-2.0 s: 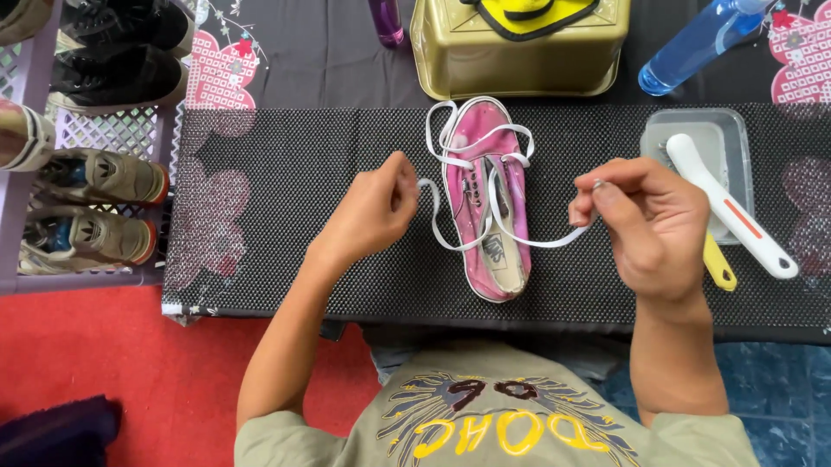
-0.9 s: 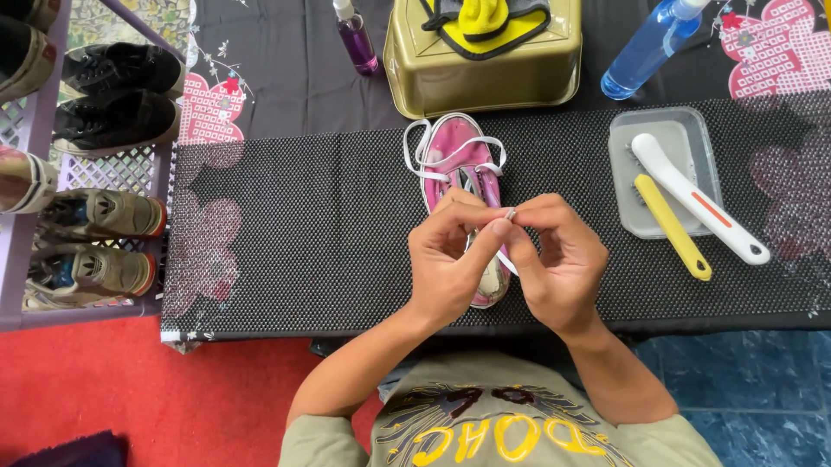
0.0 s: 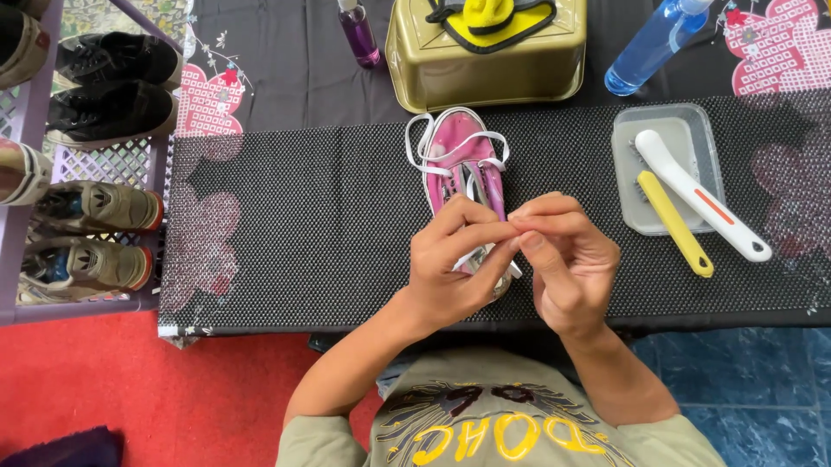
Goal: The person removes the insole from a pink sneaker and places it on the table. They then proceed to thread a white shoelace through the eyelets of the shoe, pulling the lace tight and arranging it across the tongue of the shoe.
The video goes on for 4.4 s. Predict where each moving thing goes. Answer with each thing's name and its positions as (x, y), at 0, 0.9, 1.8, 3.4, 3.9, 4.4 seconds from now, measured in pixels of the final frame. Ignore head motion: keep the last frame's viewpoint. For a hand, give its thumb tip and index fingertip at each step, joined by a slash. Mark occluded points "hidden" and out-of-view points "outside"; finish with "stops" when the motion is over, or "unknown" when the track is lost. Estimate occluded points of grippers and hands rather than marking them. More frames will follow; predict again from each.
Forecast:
pink sneaker: (467, 192) (467, 204) (466, 206) (415, 190) (416, 189) (438, 190)
white shoelace: (467, 178) (482, 233) (484, 228) hidden hidden (527, 304)
left hand: (521, 234)/(523, 235) (422, 135)/(406, 120) (450, 114)/(425, 141) (346, 116)/(353, 139) (348, 114)/(352, 139) (400, 95)/(403, 119)
right hand: (526, 231)/(520, 223) (640, 367)/(632, 360) (641, 332)/(631, 328) unknown

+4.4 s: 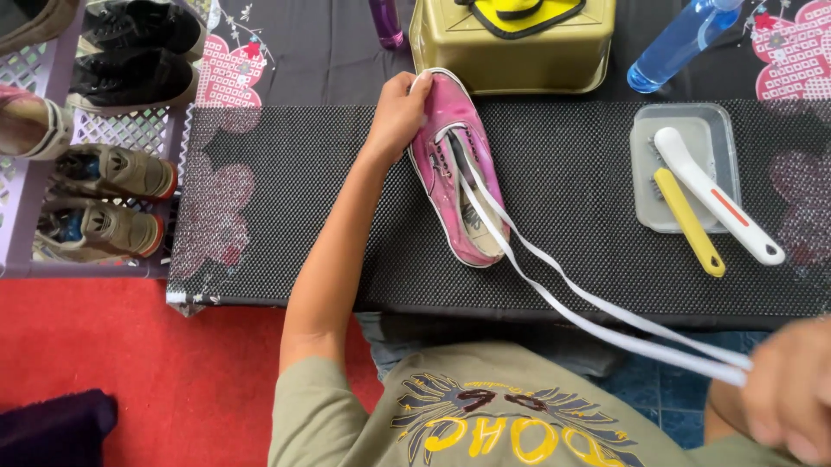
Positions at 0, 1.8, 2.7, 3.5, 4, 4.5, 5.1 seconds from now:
pink sneaker: (457, 169) (445, 147) (453, 158) stops
white shoelace: (545, 275) (582, 239) (471, 205) (490, 194) (489, 196) (489, 199) (491, 192)
left hand: (426, 70)/(427, 95) (558, 239)/(572, 219) (426, 125)/(437, 121) (451, 122)/(444, 124) (449, 119)/(438, 124) (450, 148)/(434, 139) (470, 133)/(451, 133)
right hand: outside/(814, 410) (736, 28)/(686, 24) (464, 165)/(480, 153) (473, 155)/(481, 158) (461, 126)/(465, 126) (465, 121)/(461, 121) (474, 139)/(487, 135)

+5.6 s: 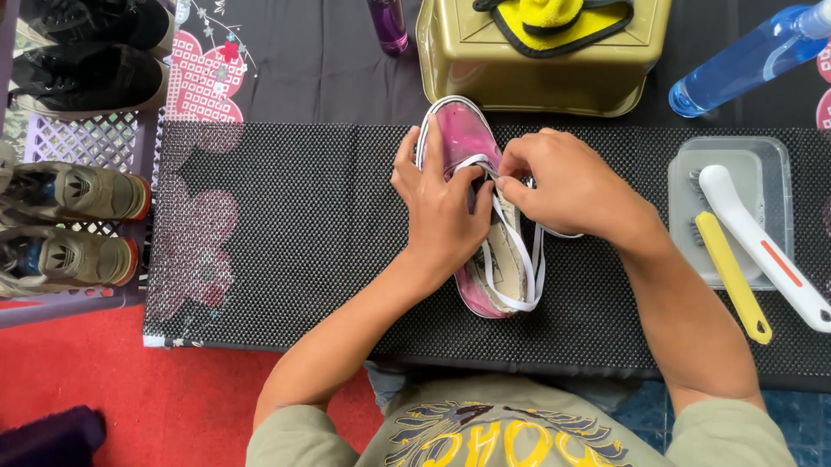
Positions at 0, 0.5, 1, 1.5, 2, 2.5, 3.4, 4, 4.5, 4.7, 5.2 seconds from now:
left hand: (482, 184)/(473, 177) (480, 183)/(471, 176) (479, 182)/(470, 181) (469, 179)/(462, 171) (464, 169)/(478, 162) (462, 159)/(466, 155) (482, 173)/(471, 183) (467, 171)/(465, 166) (478, 177)/(471, 169) stops
right hand: (502, 182)/(512, 185) (503, 181)/(513, 186) (503, 183)/(512, 188) (503, 181)/(511, 187) (501, 181)/(513, 188) (501, 182)/(513, 189) (503, 180)/(519, 186) (505, 181)/(518, 190) (503, 180)/(518, 186) (503, 180)/(516, 187) (493, 164)/(505, 167)

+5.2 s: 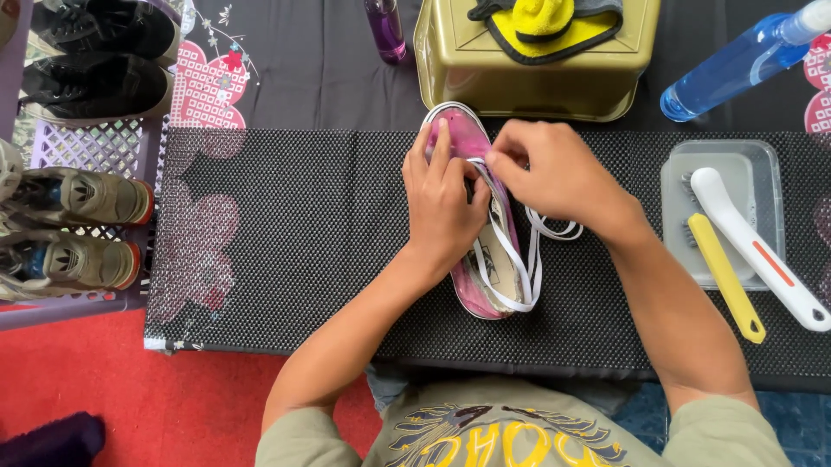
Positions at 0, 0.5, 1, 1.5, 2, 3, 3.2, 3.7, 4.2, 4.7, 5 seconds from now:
pink sneaker: (491, 214) (490, 213) (491, 214) (491, 214) (491, 214) (492, 219) (502, 227) (492, 235) stops
white shoelace: (513, 246) (511, 245) (511, 246) (512, 246) (513, 248) (516, 249) (524, 255) (514, 249) (531, 250) (498, 269) (493, 257)
left hand: (477, 175)/(468, 178) (478, 170)/(467, 174) (477, 173)/(467, 172) (474, 181)/(466, 180) (469, 196)/(460, 187) (467, 216)/(454, 220) (474, 210)/(468, 219) (473, 218)/(464, 228) (495, 251)/(492, 254) (486, 233)/(490, 258) (465, 250)/(461, 259)
right hand: (491, 166)/(502, 170) (483, 151)/(486, 155) (488, 161)/(496, 163) (486, 157)/(492, 162) (493, 182)/(506, 185) (522, 208)/(541, 220) (529, 217)/(551, 224) (513, 268)/(538, 265) (542, 257)/(524, 290) (521, 249)/(539, 250) (514, 226)/(541, 232)

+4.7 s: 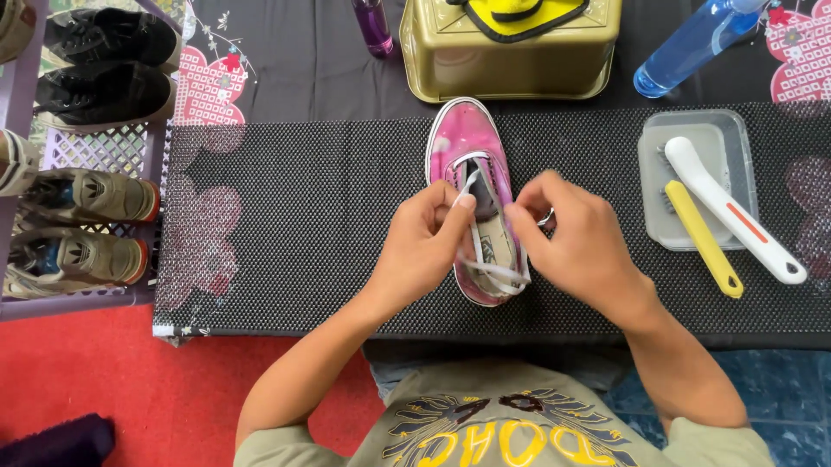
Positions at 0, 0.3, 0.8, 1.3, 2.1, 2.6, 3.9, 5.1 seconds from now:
pink sneaker: (475, 201) (475, 201) (498, 200) (505, 199) (508, 205) (506, 195) (514, 186) (505, 186)
white shoelace: (483, 233) (478, 226) (455, 194) (461, 194) (497, 191) (498, 188) (523, 176) (509, 179)
left hand: (469, 199)/(474, 223) (449, 213)/(446, 222) (402, 173)/(375, 203) (398, 225)/(401, 235) (492, 185)/(479, 185) (489, 165)/(480, 178) (509, 206)/(471, 170) (485, 181)/(469, 169)
right hand: (504, 214)/(520, 215) (500, 201)/(525, 205) (534, 212)/(551, 220) (538, 210)/(557, 221) (526, 212)/(548, 208) (490, 270)/(518, 266) (673, 179)/(680, 185) (629, 206)/(646, 200)

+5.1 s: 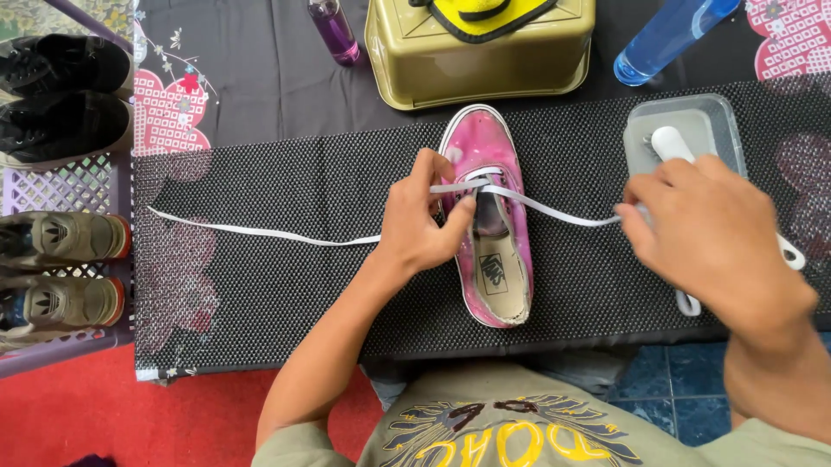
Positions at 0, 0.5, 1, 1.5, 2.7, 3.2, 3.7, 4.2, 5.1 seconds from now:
pink sneaker: (487, 217) (489, 216) (487, 215) (487, 215) (488, 216) (470, 211) (462, 211) (463, 213) (472, 219)
white shoelace: (493, 189) (486, 187) (489, 181) (485, 179) (491, 178) (482, 172) (475, 166) (480, 170) (520, 120)
left hand: (467, 197)/(450, 185) (456, 180)/(445, 169) (489, 228)/(463, 176) (477, 228)/(466, 224) (464, 216)/(466, 218) (446, 207)/(442, 213) (442, 208)/(431, 208) (471, 205)/(461, 163) (422, 100)/(420, 78)
right hand: (620, 207)/(638, 198) (503, 199)/(511, 197) (521, 186)/(529, 181) (523, 180)/(531, 177) (543, 172)/(552, 180) (563, 168)/(563, 174) (601, 132)/(599, 138) (639, 134)/(630, 135) (826, 180)/(785, 163)

